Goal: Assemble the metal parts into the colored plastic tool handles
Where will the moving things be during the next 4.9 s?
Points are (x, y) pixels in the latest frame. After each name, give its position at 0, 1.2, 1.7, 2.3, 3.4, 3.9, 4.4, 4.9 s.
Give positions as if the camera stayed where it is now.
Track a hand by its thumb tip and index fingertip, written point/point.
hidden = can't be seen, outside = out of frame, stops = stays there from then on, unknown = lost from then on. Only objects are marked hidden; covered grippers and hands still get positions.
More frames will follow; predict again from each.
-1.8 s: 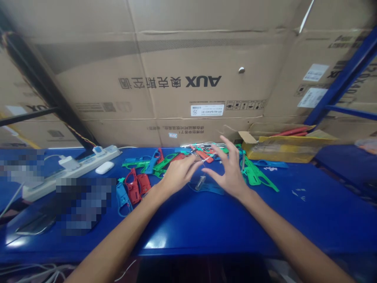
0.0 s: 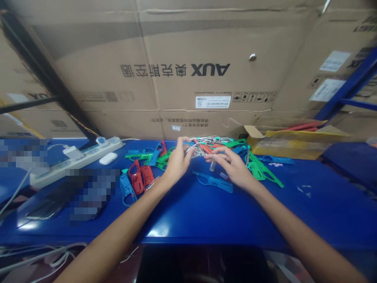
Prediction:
metal rod with wire end: (196, 148) (204, 158) (200, 140) (202, 154) (202, 157) (201, 160) (200, 167) (201, 174)
metal coil spring: (213, 165) hidden hidden hidden (203, 168) stops
left hand: (194, 148)/(193, 143) (204, 164)/(204, 163) (199, 152)/(203, 149) (208, 166)/(202, 162) (199, 160)/(204, 154) (196, 161)/(201, 160) (193, 167)/(195, 167) (195, 172)/(197, 174)
right hand: (214, 156)/(212, 155) (207, 163)/(209, 166) (231, 146)/(231, 148) (278, 161)/(282, 164) (216, 162)/(213, 156) (214, 168)/(216, 167) (212, 174)/(210, 173) (212, 181)/(211, 178)

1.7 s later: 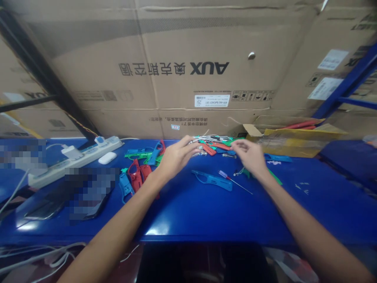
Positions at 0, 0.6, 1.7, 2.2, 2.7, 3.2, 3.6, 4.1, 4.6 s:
metal rod with wire end: (199, 139) (201, 153) (202, 156) (200, 159) (199, 166) (200, 173) (201, 163) (204, 160) (206, 168)
left hand: (198, 151)/(202, 148) (207, 165)/(201, 161) (198, 159)/(204, 153) (195, 160)/(200, 159) (192, 166)/(194, 166) (194, 171)/(196, 172) (193, 164)/(194, 165) (194, 161)/(196, 161) (198, 169)/(198, 168)
right hand: (230, 145)/(230, 147) (277, 161)/(280, 164) (215, 160)/(212, 155) (213, 167)/(216, 166) (211, 173)/(209, 172) (211, 180)/(210, 177) (215, 169)/(210, 165) (217, 161)/(216, 160) (219, 178)/(218, 178)

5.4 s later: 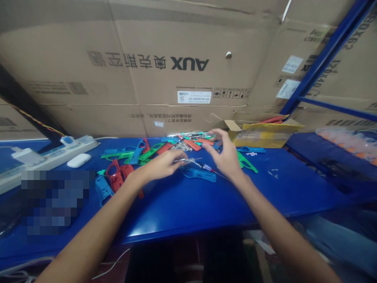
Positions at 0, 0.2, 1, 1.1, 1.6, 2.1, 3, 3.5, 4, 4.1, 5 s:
metal rod with wire end: (186, 160) (188, 157) (182, 151) (182, 150) (183, 150) (181, 152) (186, 148) (187, 149) (184, 151) (186, 151) (191, 160)
left hand: (188, 162)/(188, 163) (186, 159)/(189, 158) (184, 153)/(186, 152) (184, 153)/(185, 152) (186, 150)/(184, 155) (186, 154)/(186, 155) (183, 146)/(183, 151) (187, 149)/(182, 152) (179, 143)/(180, 150) (184, 147)/(182, 150) (186, 162)/(187, 161)
right hand: (204, 145)/(209, 134) (200, 137)/(197, 144) (195, 151)/(192, 150) (195, 150)/(192, 148) (193, 151)/(192, 151) (193, 149)/(193, 153) (192, 149)/(193, 150) (192, 148)/(193, 151) (189, 151)/(191, 154) (191, 152)/(191, 153) (205, 168)/(204, 166)

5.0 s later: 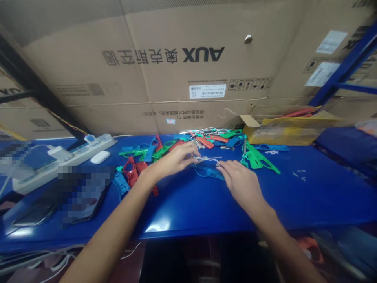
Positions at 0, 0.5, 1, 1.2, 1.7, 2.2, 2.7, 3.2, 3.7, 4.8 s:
metal rod with wire end: (204, 159) (202, 170) (209, 171) (213, 172) (210, 173) (209, 171) (208, 172) (207, 172) (207, 174) (196, 170)
left hand: (199, 160)/(200, 160) (194, 167)/(195, 167) (201, 169)/(202, 170) (205, 171)/(205, 172) (202, 171)/(202, 172) (202, 172)/(203, 170) (202, 176)/(202, 174) (202, 176)/(201, 174) (199, 175)/(199, 174) (198, 160)/(195, 161)
right hand: (219, 167)/(218, 165) (218, 175)/(211, 170) (222, 177)/(219, 176) (228, 176)/(224, 177) (226, 174)/(219, 174) (225, 177)/(221, 179) (225, 179)/(222, 178) (217, 174)/(225, 176) (220, 178)/(222, 178) (218, 149)/(216, 149)

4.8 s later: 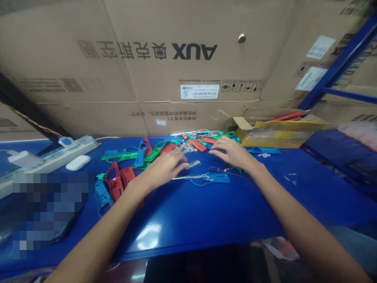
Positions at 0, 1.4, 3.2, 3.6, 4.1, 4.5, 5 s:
metal coil spring: (194, 164) (180, 142) (186, 147) (202, 150) (201, 156) (201, 155) (199, 153)
small white plastic piece: hidden hidden (270, 145) (212, 150) (207, 150) (207, 150) (205, 153)
left hand: (189, 164)/(187, 165) (177, 144)/(172, 140) (184, 150)/(179, 148) (194, 155)/(201, 148) (198, 157)/(202, 152) (196, 155)/(197, 153) (195, 155)/(204, 150)
right hand: (210, 152)/(208, 152) (270, 155)/(273, 158) (269, 144)/(268, 147) (213, 151)/(212, 150) (209, 151)/(208, 150) (209, 149)/(209, 148) (207, 153)/(207, 149)

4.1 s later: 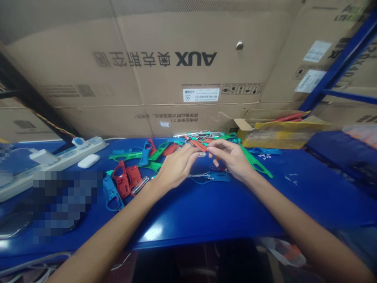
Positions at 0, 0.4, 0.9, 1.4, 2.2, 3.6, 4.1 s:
small white plastic piece: (207, 149) (207, 149) (205, 152) (205, 153) (205, 155) (208, 165) (207, 165)
left hand: (198, 155)/(202, 151) (196, 154)/(197, 152) (195, 154)/(204, 149) (197, 155)/(206, 151) (197, 157)/(206, 153) (198, 177)/(197, 173) (198, 174)/(196, 175)
right hand: (208, 149)/(207, 149) (208, 148)/(208, 147) (207, 152)/(207, 148) (208, 153)/(208, 148) (207, 154)/(213, 151) (210, 174)/(215, 179) (209, 174)/(216, 178)

